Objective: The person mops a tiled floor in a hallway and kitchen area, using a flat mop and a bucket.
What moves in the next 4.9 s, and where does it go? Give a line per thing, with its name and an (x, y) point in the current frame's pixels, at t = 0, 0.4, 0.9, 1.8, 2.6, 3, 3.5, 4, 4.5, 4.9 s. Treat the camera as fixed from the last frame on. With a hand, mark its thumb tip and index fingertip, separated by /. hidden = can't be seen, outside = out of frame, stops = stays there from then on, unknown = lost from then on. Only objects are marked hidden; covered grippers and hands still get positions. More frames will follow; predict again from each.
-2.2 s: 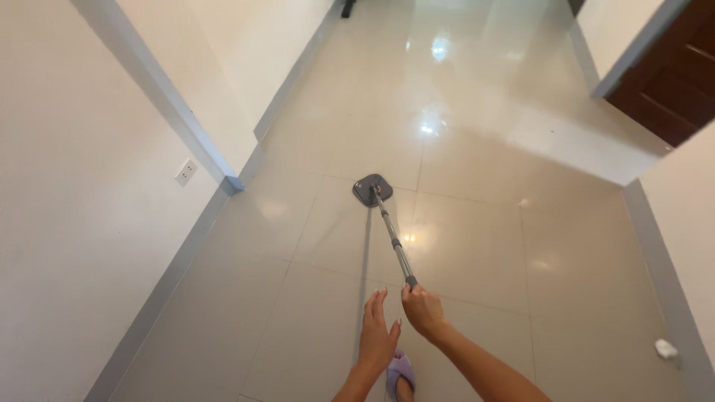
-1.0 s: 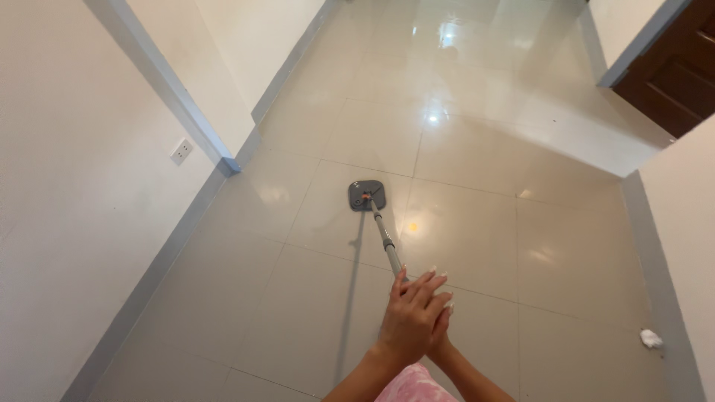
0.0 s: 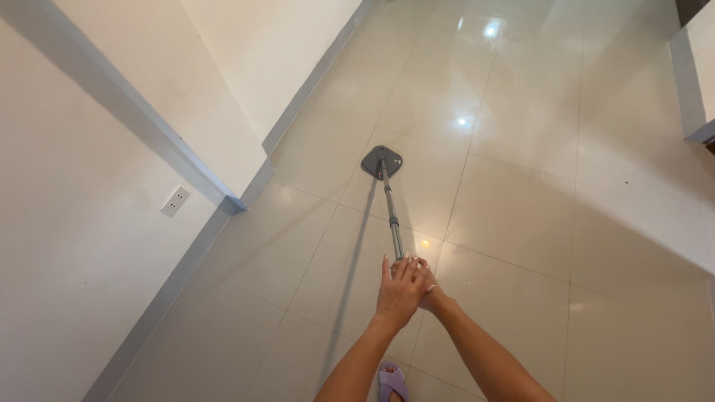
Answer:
gray flat mop with telescopic handle: (391, 207) (383, 238) (401, 338) (394, 203) (384, 249) (395, 306) (408, 210) (418, 162) (431, 185) (429, 224)
left hand: (431, 287)/(424, 266) (428, 355)/(430, 339) outside (418, 276)/(419, 254) (408, 368)/(407, 340) outside (431, 325)/(435, 318) (444, 259)/(449, 227) (461, 283)/(469, 264) (492, 332)/(496, 326)
right hand: (396, 289)/(393, 274) (390, 346)/(391, 339) outside (390, 275)/(394, 270) (383, 350)/(381, 330) (380, 400)/(382, 390) (402, 315)/(400, 302) (418, 255)/(412, 234) (430, 284)/(423, 268) (443, 321)/(437, 318)

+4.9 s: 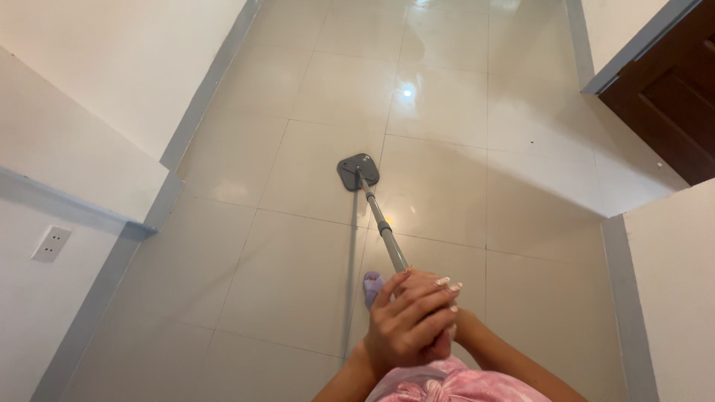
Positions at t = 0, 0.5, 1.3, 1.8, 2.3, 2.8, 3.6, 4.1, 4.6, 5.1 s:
gray flat mop with telescopic handle: (378, 214) (378, 168) (368, 129) (332, 103) (331, 63) (372, 114) (361, 99) (346, 64) (356, 48) outside
left hand: (446, 320)/(449, 314) (432, 239)/(434, 234) (423, 183)/(423, 173) (361, 161)/(361, 148) (356, 115)/(357, 98) (423, 165)/(424, 148) (386, 157)/(389, 140) (360, 123)/(362, 103) (372, 82)/(379, 82) (401, 15)/outside
right hand: (406, 307)/(401, 304) (402, 265)/(394, 248) (384, 205)/(381, 195) (342, 184)/(335, 172) (344, 140)/(338, 131) (401, 171)/(411, 165) (366, 174)/(364, 165) (352, 153)/(346, 141) (361, 107)/(362, 97) (384, 40)/(383, 36)

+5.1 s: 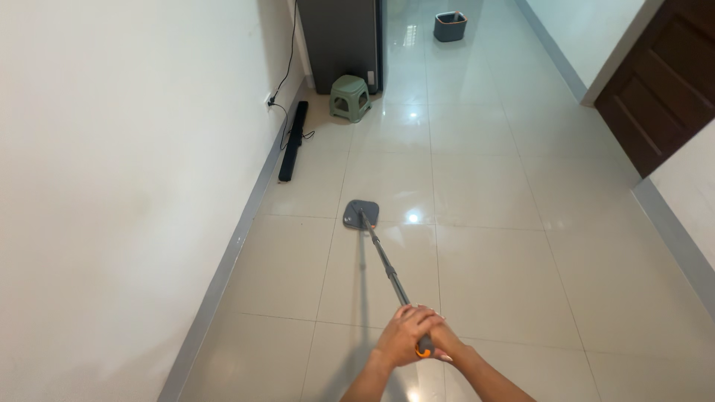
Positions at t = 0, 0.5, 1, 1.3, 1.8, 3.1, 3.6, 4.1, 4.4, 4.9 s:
gray flat mop with telescopic handle: (384, 259) (381, 271) (382, 360) (380, 306) (371, 213) (364, 252) (369, 198) (393, 221) (382, 242) (366, 218)
left hand: (447, 358)/(441, 320) (456, 376)/(439, 341) outside outside/(443, 396) (427, 294)/(418, 258) (419, 340)/(427, 330) (413, 244)/(409, 236) (456, 251)/(452, 255) (482, 248)/(477, 255) (452, 221)/(452, 227)
right hand: (411, 336)/(407, 323) (417, 370)/(409, 345) outside (408, 383)/(410, 383) (395, 285)/(388, 275) (385, 338)/(388, 318) (376, 255)/(384, 252) (409, 273)/(415, 265) (420, 286)/(422, 278) (409, 251)/(416, 251)

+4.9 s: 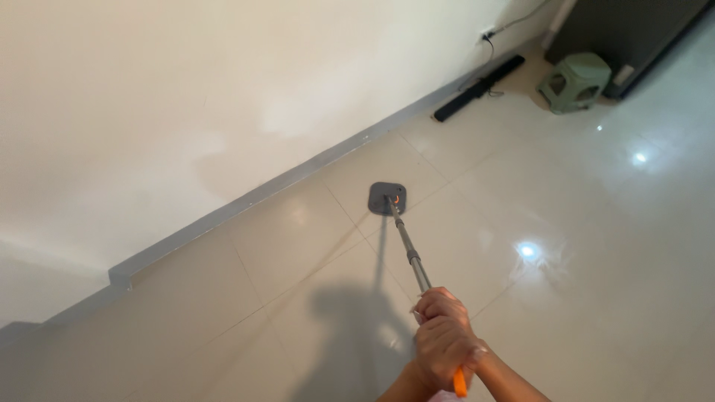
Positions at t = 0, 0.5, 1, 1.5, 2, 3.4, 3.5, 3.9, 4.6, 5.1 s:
gray flat mop with telescopic handle: (408, 243) (426, 214) (465, 273) (460, 272) (438, 210) (468, 220) (468, 207) (479, 224) (567, 270) (505, 218)
left hand: (475, 347)/(472, 350) (491, 306)/(480, 295) (545, 394)/(552, 377) (568, 359)/(568, 356) (503, 283)/(508, 257) (555, 275)/(553, 261) (552, 256)/(539, 245) (573, 283)/(562, 270) (692, 338)/(682, 325) (609, 265)/(599, 252)
right hand: (420, 312)/(428, 319) (444, 274)/(432, 272) (486, 355)/(481, 365) (478, 336)/(469, 332) (470, 255)/(457, 257) (520, 286)/(500, 281) (505, 271)/(489, 258) (517, 298)/(505, 292) (628, 344)/(614, 337) (555, 286)/(547, 285)

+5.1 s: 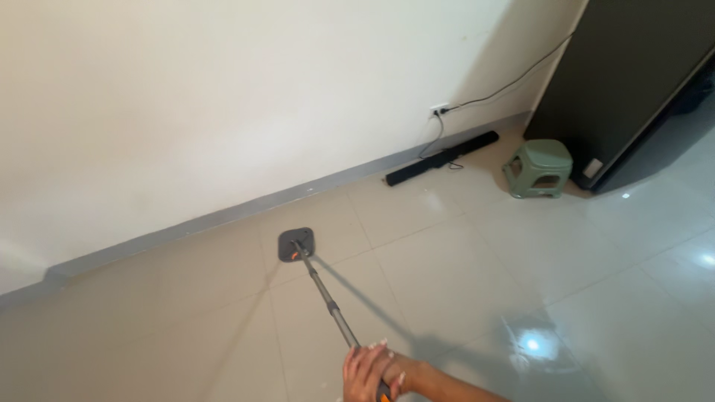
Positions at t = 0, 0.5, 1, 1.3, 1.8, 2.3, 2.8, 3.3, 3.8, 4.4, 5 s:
gray flat mop with telescopic handle: (324, 291) (367, 332) (387, 343) (377, 261) (380, 234) (425, 292) (396, 260) (388, 221) (461, 277) (428, 244) (402, 220)
left hand: (398, 373)/(389, 355) outside outside (454, 344)/(436, 318) (454, 317)/(427, 278) (539, 397)/(539, 379) (472, 328)/(471, 315) (467, 285)/(453, 263) (583, 366)/(586, 343) (516, 306)/(514, 293) (496, 281)/(486, 263)
right hand: (372, 382)/(367, 378) outside outside (410, 350)/(397, 340) (422, 307)/(415, 302) (494, 399)/(477, 380) (445, 348)/(433, 332) (431, 298)/(419, 283) (531, 381)/(507, 346) (477, 332)/(460, 315) (455, 298)/(444, 289)

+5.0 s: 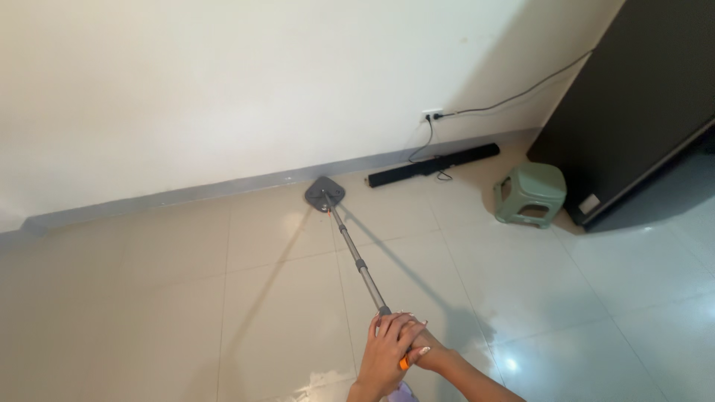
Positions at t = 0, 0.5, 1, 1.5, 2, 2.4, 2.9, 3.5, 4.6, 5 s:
gray flat mop with telescopic handle: (354, 250) (409, 343) (381, 293) (367, 245) (400, 323) (380, 320) (382, 238) (427, 339) (490, 334) (557, 359)
left hand: (426, 350)/(422, 325) outside outside/(454, 385) (425, 340)/(411, 302) outside outside (435, 321)/(425, 291) outside outside outside
right hand: (395, 346)/(387, 332) outside (410, 387)/(404, 369) (396, 328)/(387, 315) outside/(433, 397) outside (410, 322)/(403, 312) outside outside outside

